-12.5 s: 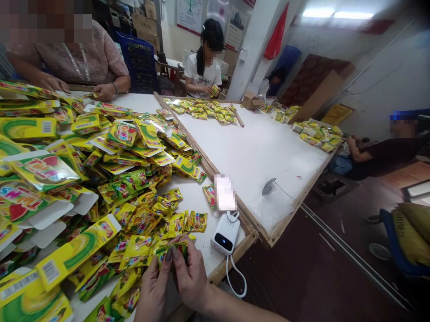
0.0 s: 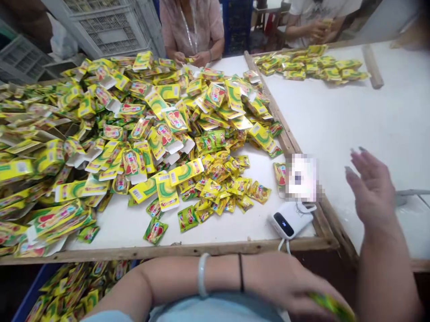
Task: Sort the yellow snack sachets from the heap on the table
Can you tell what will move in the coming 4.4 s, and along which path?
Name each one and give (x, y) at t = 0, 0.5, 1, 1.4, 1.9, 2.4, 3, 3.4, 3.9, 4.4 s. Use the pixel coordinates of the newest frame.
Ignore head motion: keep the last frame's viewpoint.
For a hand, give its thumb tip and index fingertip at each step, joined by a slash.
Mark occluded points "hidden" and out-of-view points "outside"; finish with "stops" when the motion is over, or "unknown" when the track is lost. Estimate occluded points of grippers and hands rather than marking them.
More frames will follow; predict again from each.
bunch of yellow and green sachets: (331, 305) (225, 231) (227, 222) (209, 220) (194, 265) hidden hidden hidden hidden hidden
yellow snack carton: (186, 171) (186, 171) (186, 174) (186, 223) (180, 267) (268, 198) (340, 152) stops
bunch of yellow sachets: hidden hidden hidden hidden hidden hidden (215, 196) (199, 224) (227, 216) (214, 206)
yellow snack carton: (167, 191) (167, 191) (167, 191) (167, 191) (167, 191) (167, 191) (167, 191) (167, 191) (163, 194) (186, 223)
left hand: outside (226, 231)/(235, 213) (183, 185)/(186, 164) (202, 238)/(201, 233) (198, 289)/(211, 255) (194, 242)/(193, 208) (179, 220)/(184, 219) (190, 230)/(198, 225) (150, 196)/(173, 186) (192, 235)/(204, 225)
right hand: (344, 171)/(361, 150) (221, 244)/(224, 227) (225, 228)/(226, 223) (208, 228)/(210, 220) (208, 275)/(198, 274) (291, 212)/(284, 205) (214, 196)/(213, 198) (196, 220)/(201, 212) (219, 218)/(226, 221) (203, 215)/(209, 205)

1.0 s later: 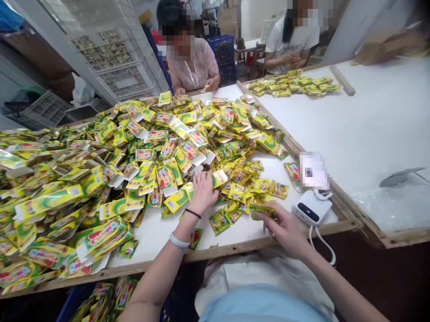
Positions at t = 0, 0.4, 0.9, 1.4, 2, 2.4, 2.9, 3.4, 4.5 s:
bunch of yellow and green sachets: (262, 211) (257, 199) (245, 247) hidden hidden hidden hidden hidden hidden
yellow snack carton: (214, 181) (230, 214) (237, 246) (296, 177) (337, 136) stops
bunch of yellow sachets: hidden hidden hidden hidden (247, 191) (239, 216) (260, 207) (258, 189) hidden
yellow snack carton: (197, 199) (197, 199) (197, 199) (197, 199) (197, 199) (197, 199) (197, 201) (229, 215) (240, 239)
left hand: (213, 190)/(214, 171) (247, 223)/(243, 223) (253, 268)/(255, 240) (238, 231)/(232, 202) (219, 218)/(221, 219) (233, 221)/(237, 219) (188, 202)/(207, 190) (239, 221)/(245, 215) (262, 260)/(255, 218)
right hand: (263, 215)/(261, 214) (257, 206)/(258, 199) (261, 250)/(253, 249) (315, 187)/(308, 184) (247, 191)/(245, 194) (236, 213)/(237, 207) (254, 209)/(259, 213) (251, 197)/(253, 190) (257, 243)/(249, 250)

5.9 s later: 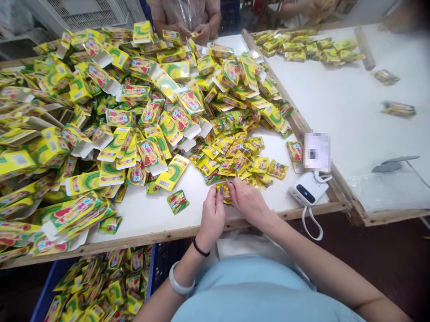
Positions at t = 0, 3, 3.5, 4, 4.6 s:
bunch of yellow and green sachets: (225, 191) hidden hidden (245, 179) (255, 184)

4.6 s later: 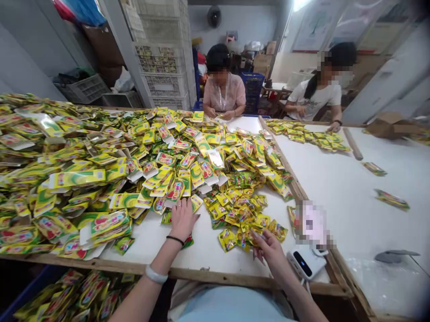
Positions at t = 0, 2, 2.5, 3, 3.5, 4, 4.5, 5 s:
yellow snack carton: (192, 204) hidden (327, 172) stops
bunch of green and yellow sachets: hidden (187, 235) (208, 233) (217, 231) (227, 225) (232, 231) (234, 230) hidden
yellow snack carton: (175, 190) (175, 190) (175, 190) (175, 190) (204, 204) (228, 199) (233, 222) (230, 237)
left hand: (195, 211)/(192, 198) (190, 237)/(186, 224) (202, 227)/(207, 227) (213, 230)/(215, 215) (198, 217)/(201, 195) (215, 205)/(218, 196) (242, 254)/(237, 251) (240, 271)/(232, 265)

